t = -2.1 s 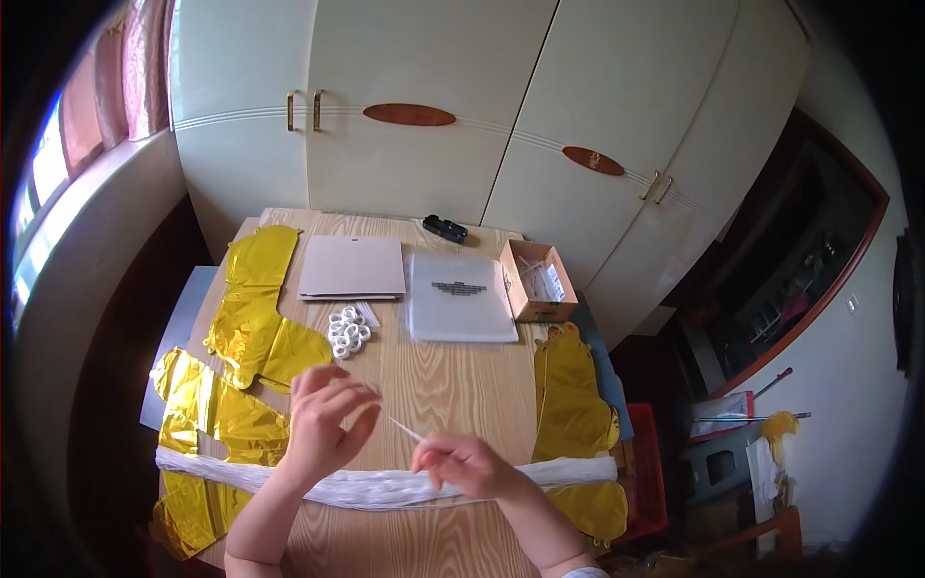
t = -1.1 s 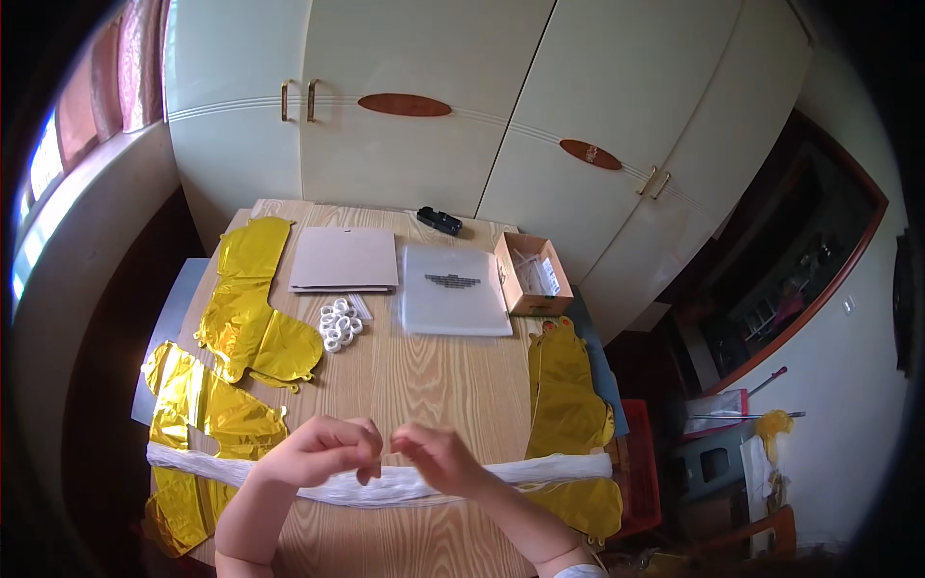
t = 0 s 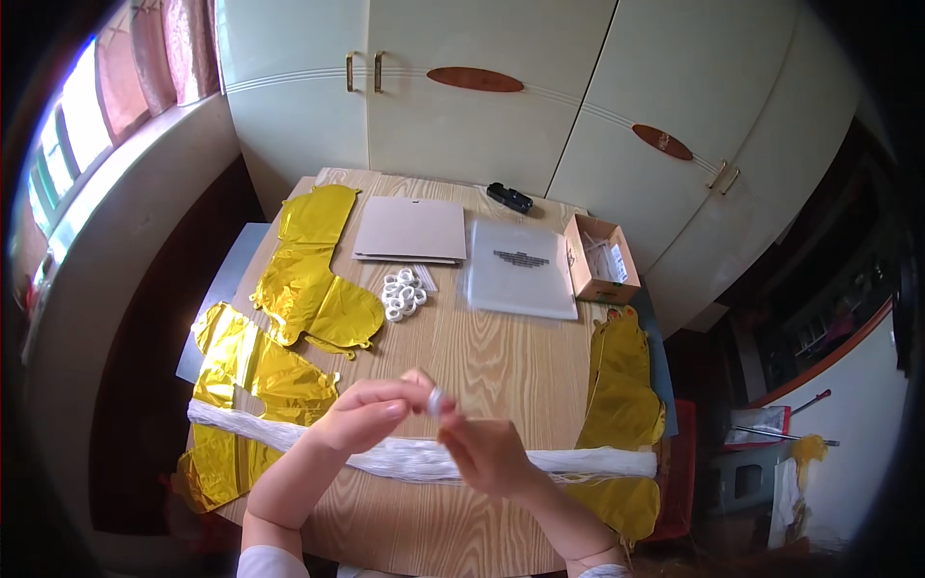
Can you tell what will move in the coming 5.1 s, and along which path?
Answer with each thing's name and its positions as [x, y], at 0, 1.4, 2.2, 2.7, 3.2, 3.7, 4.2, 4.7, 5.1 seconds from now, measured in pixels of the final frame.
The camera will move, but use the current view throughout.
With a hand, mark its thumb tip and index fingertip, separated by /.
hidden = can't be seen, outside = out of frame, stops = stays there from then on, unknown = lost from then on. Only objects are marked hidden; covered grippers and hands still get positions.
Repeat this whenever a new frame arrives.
white string coil: [435, 400] [444, 407] [461, 407] [459, 393] [457, 390] [465, 379] [458, 393] [455, 412] [450, 401]
left hand: [420, 423]/[430, 419] [428, 405]/[441, 410] [446, 413]/[459, 406] [445, 407]/[457, 395] [445, 399]/[463, 394] [448, 398]/[468, 377] [455, 406]/[462, 404] [449, 422]/[451, 407] [448, 404]/[447, 395]
right hand: [442, 439]/[453, 437] [449, 425]/[449, 419] [472, 401]/[473, 399] [465, 399]/[471, 395] [458, 394]/[460, 390] [460, 393]/[471, 392] [463, 403]/[461, 386] [461, 419]/[461, 402] [460, 404]/[463, 394]

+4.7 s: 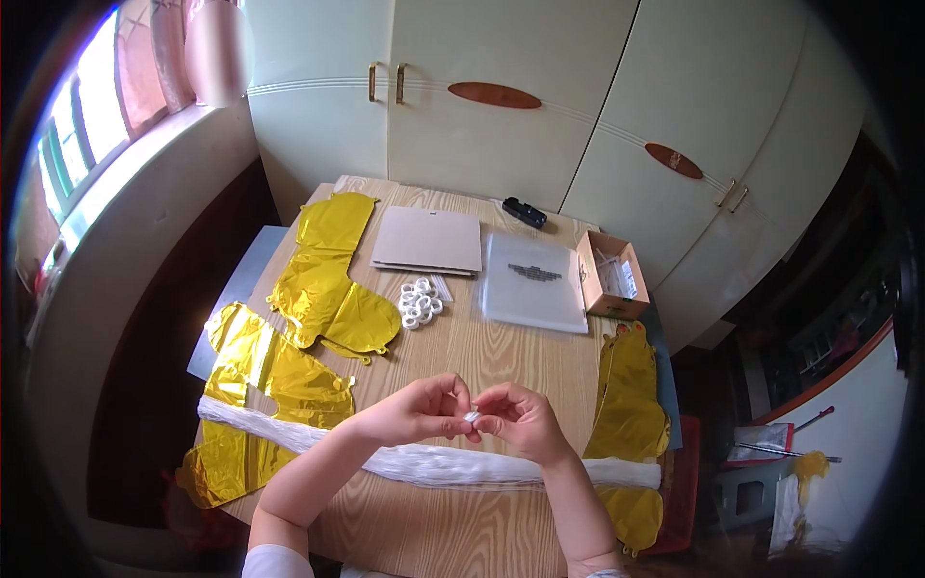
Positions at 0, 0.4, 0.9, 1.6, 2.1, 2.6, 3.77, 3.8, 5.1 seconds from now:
left hand: [465, 427]/[467, 412] [464, 409]/[463, 401] [408, 305]/[408, 297] [426, 322]/[423, 291] [428, 335]/[420, 296] [411, 431]/[412, 422] [415, 470]/[416, 464] [416, 470]/[416, 463] [449, 420]/[449, 426]
right hand: [476, 424]/[477, 408] [476, 410]/[478, 401] outside outside [573, 554]/[574, 538] [446, 469]/[447, 463] [445, 476]/[450, 471] [445, 476]/[450, 471] [462, 444]/[460, 445]

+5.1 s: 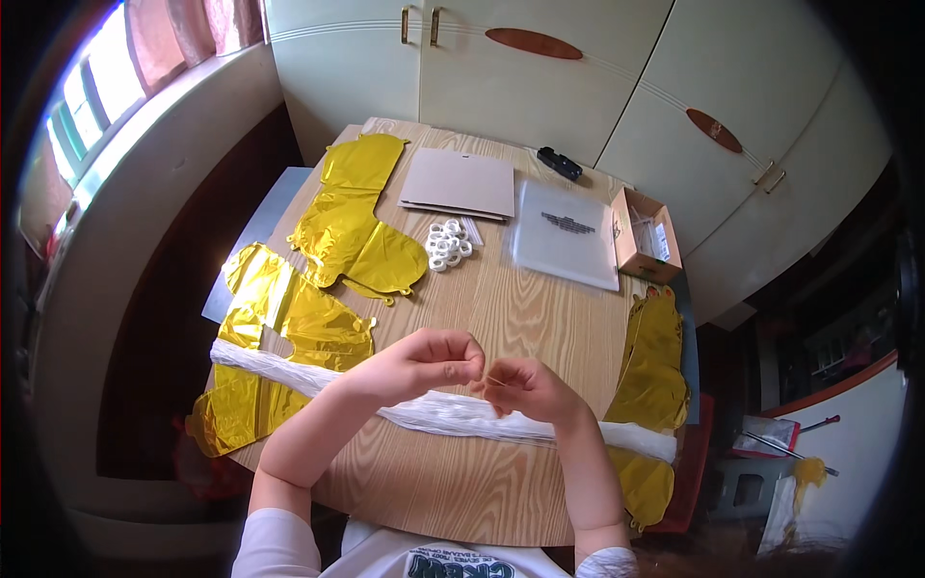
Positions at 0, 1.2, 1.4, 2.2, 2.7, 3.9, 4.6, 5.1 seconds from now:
white string coil: [480, 381] [468, 290] [474, 381] [462, 403] [483, 387] [475, 331] [494, 355] [474, 324]
left hand: [475, 366]/[474, 373] [461, 341]/[475, 314] [463, 382]/[474, 378] [434, 403]/[475, 400] [439, 389]/[486, 378] [468, 337]/[479, 331] [484, 365]/[491, 354] [464, 331]/[479, 321]
right hand: [485, 394]/[482, 394] [500, 371]/[499, 377] [539, 361]/[533, 363] [507, 373]/[507, 375] [494, 364]/[493, 364] [477, 368]/[476, 366] [500, 358]/[511, 356] [470, 371]/[471, 369]

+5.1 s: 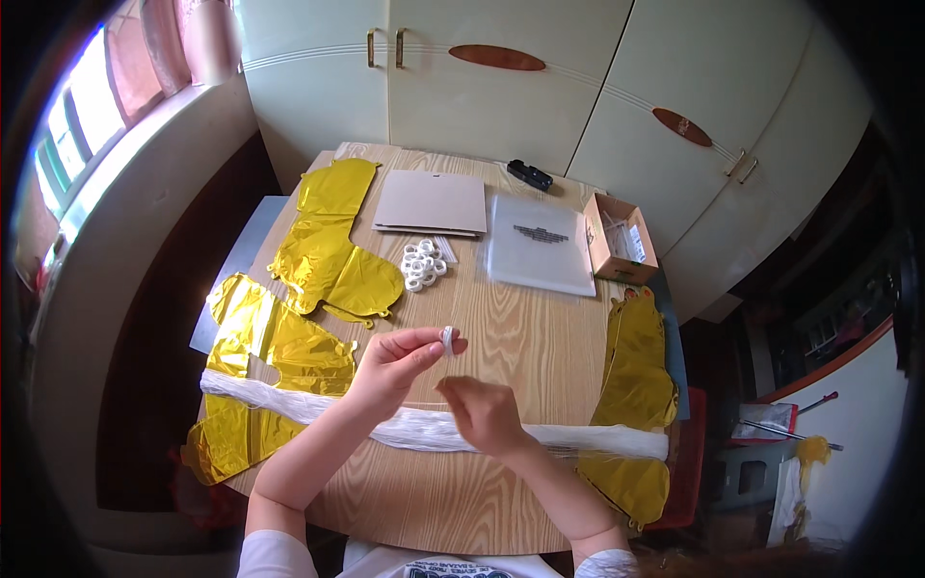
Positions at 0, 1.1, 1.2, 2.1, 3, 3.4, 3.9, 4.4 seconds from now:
white string coil: [448, 341] [467, 380] [468, 392] [466, 371] [466, 348] [458, 351] [464, 369] [449, 295]
left hand: [438, 348]/[453, 338] [454, 377]/[465, 378] [456, 387]/[471, 391] [455, 380]/[464, 372] [453, 371]/[469, 342] [455, 371]/[464, 348] [462, 381]/[466, 366] [398, 301]/[403, 289]
right hand: [449, 387]/[450, 385] [483, 368]/[487, 366] [479, 368]/[481, 365] [485, 383]/[489, 378] [473, 366]/[469, 356] [483, 371]/[479, 357] [480, 369]/[470, 360] [463, 291]/[461, 290]

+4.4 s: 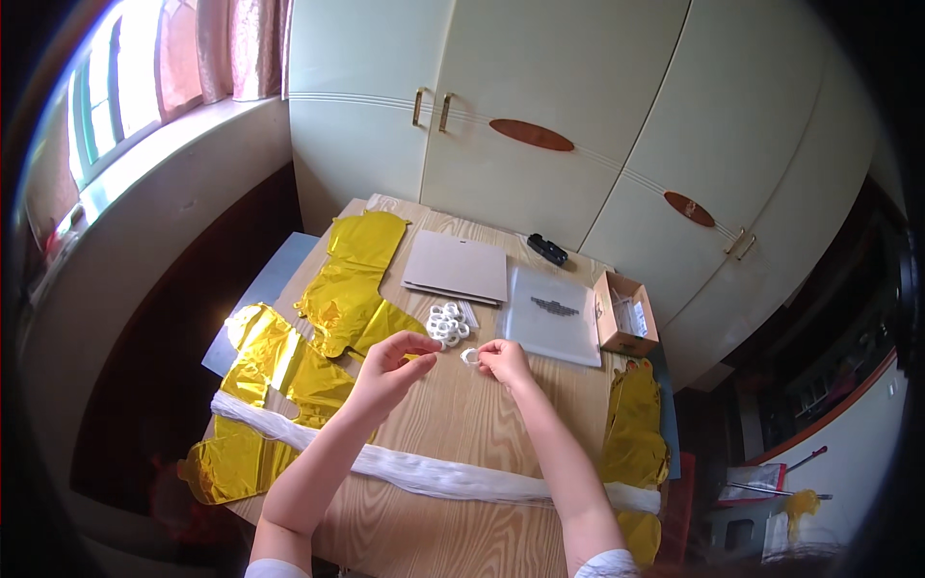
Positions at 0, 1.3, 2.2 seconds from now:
left hand: [436, 359]/[440, 348] [452, 392]/[455, 387] [435, 472]/[437, 467]
right hand: [480, 354]/[478, 352] [470, 470]/[469, 462] [461, 476]/[464, 473]

